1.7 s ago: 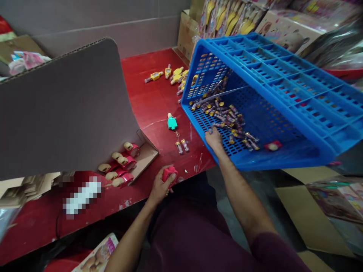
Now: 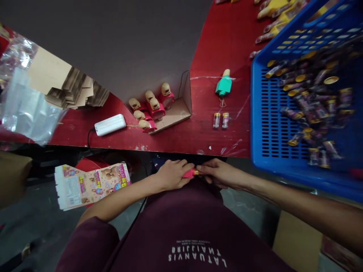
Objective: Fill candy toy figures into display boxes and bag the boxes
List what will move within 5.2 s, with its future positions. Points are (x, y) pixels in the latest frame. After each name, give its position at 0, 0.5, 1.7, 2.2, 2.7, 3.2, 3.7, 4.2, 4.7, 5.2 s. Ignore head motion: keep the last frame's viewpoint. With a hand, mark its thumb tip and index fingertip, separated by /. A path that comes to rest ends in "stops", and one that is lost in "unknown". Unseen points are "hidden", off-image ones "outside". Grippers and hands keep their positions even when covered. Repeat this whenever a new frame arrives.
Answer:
red toy figure: (189, 173) (187, 167) (177, 114) (171, 104) (165, 93) stops
candy tube with yellow cap: (199, 173) (200, 167) (163, 122) hidden hidden hidden hidden hidden hidden hidden
green toy figure: (224, 85) (224, 85) (224, 85) (224, 85) (225, 78) (208, 127) (194, 135) (190, 149) (190, 162) (192, 163)
candy tube with yellow cap: hidden hidden hidden hidden hidden hidden hidden (210, 141) (210, 160) (209, 158)
left hand: (192, 177)/(194, 167) (193, 172)/(192, 163) (181, 139)/(176, 127) (180, 137)/(175, 125) (179, 131)/(175, 116) (211, 131)/(212, 117) (208, 140)/(197, 131) (199, 151)/(200, 140) (200, 169)/(196, 163) (203, 169)/(198, 166)
right hand: (195, 164)/(203, 178) (195, 166)/(198, 170) (180, 114)/(179, 113) (170, 108)/(169, 101) (221, 79)/(240, 71) (226, 113)/(225, 116) (287, 96)/(289, 91) (209, 146)/(205, 136) (209, 162)/(201, 157) (211, 162)/(203, 158)

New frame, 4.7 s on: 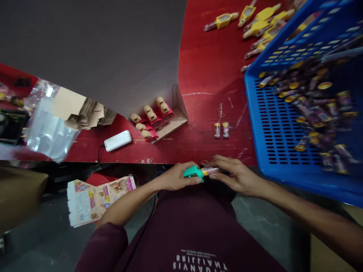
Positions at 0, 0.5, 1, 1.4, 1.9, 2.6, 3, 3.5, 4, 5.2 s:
green toy figure: (193, 173) (194, 174) (198, 177) (194, 182) (189, 177) (181, 150) (167, 137) (163, 128) (158, 127) (144, 119)
candy tube with yellow cap: (210, 171) (210, 169) (209, 175) (205, 181) (199, 178) (170, 156) hidden hidden hidden hidden
left hand: (202, 180)/(198, 174) (205, 180)/(200, 176) (199, 180)/(200, 171) (196, 188)/(195, 179) (195, 184)/(191, 175) (178, 157)/(174, 147) (171, 151)/(168, 144) (171, 150)/(169, 142) (169, 148)/(164, 140) (158, 139)/(152, 132)
right hand: (209, 173)/(202, 168) (212, 172)/(204, 169) (206, 167)/(208, 179) (201, 176)/(204, 187) (196, 176)/(204, 184) (181, 153)/(180, 149) (169, 137)/(165, 134) (161, 131)/(165, 131) (155, 131)/(160, 124) unknown

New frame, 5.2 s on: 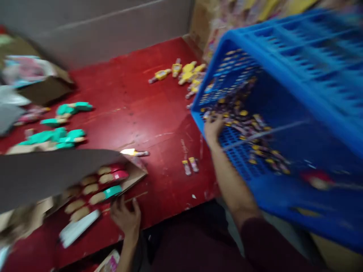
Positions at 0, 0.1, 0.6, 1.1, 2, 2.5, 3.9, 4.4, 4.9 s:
cardboard display box with printed lid: (74, 181) (62, 188) stops
red toy figure: (318, 180) (318, 180) (313, 173) (264, 187) (175, 212) (182, 230) (187, 242) (160, 210) (139, 190)
candy tube with yellow cap: hidden hidden hidden hidden (195, 208) (197, 235) (199, 247) (171, 230) (124, 202)
left hand: (133, 202)/(123, 198) (139, 203)/(131, 197) (313, 173)/(306, 166) unknown

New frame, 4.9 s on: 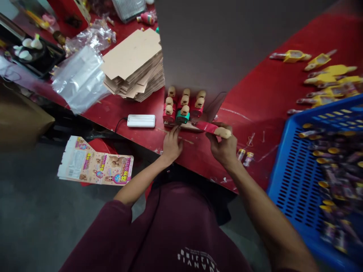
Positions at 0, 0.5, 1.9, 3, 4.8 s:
red toy figure: (213, 129) (202, 120) (196, 122) stops
left hand: (183, 138)/(182, 128) (181, 137)/(179, 128) (193, 148)/(196, 140) (191, 146)/(198, 137) (204, 151)/(204, 137)
right hand: (208, 134)/(210, 129) (197, 125)/(202, 124) (255, 103)/(254, 104) (291, 74)/(306, 76) unknown

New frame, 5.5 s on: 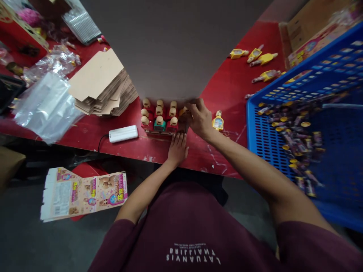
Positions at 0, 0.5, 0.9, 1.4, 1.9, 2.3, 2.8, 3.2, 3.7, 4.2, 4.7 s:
yellow toy figure: hidden (196, 118) (214, 158) (196, 127) (187, 124) (186, 119) (186, 114) stops
yellow toy figure: (218, 122) (218, 122) (218, 122) (218, 122) (218, 122) (218, 122) (217, 121) (211, 125) (189, 127) (186, 124) (187, 120)
left hand: (187, 147)/(185, 134) (186, 147)/(184, 135) (195, 151)/(200, 140) (186, 145)/(182, 133) (182, 147)/(182, 137) (182, 147)/(182, 137) (183, 146)/(182, 136) (183, 147)/(183, 139) stops
right hand: (186, 113)/(183, 106) (194, 118)/(200, 114) (205, 144)/(205, 147) (196, 132)/(197, 126) (189, 126)/(187, 121) (185, 121)/(188, 114) (213, 118)/(222, 116) (205, 127)/(213, 124) (185, 130)/(191, 126) (182, 128)/(189, 126) (182, 124)/(189, 123)

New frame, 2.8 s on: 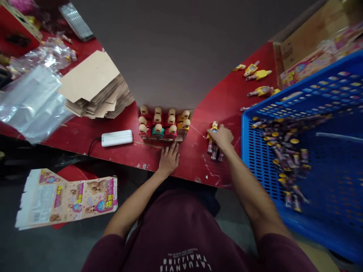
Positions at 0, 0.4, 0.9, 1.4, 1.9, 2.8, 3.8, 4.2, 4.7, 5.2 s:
cardboard display box with printed lid: (166, 87) (166, 87) (166, 87) (166, 87) (166, 87) (166, 151) (166, 123) (168, 122) (172, 121) (173, 123)
yellow toy figure: (213, 132) (208, 138) (186, 138) (183, 135) (184, 131) hidden hidden hidden hidden hidden
left hand: (178, 154)/(178, 144) (178, 155)/(178, 147) (178, 156)/(178, 148) (178, 156)/(178, 148) (178, 156)/(178, 149) (133, 167)/(133, 162) (169, 150)/(171, 142) (166, 147)/(164, 141) (149, 140)/(138, 131) (151, 140)/(139, 132)
right hand: (210, 129)/(218, 127) (202, 139)/(209, 137) (182, 141)/(188, 137) (179, 139)/(186, 136) (179, 134)/(186, 134) (168, 153)/(168, 129) (166, 129)/(165, 116) (168, 132)/(165, 118) (170, 133)/(167, 118) (168, 135)/(157, 117)

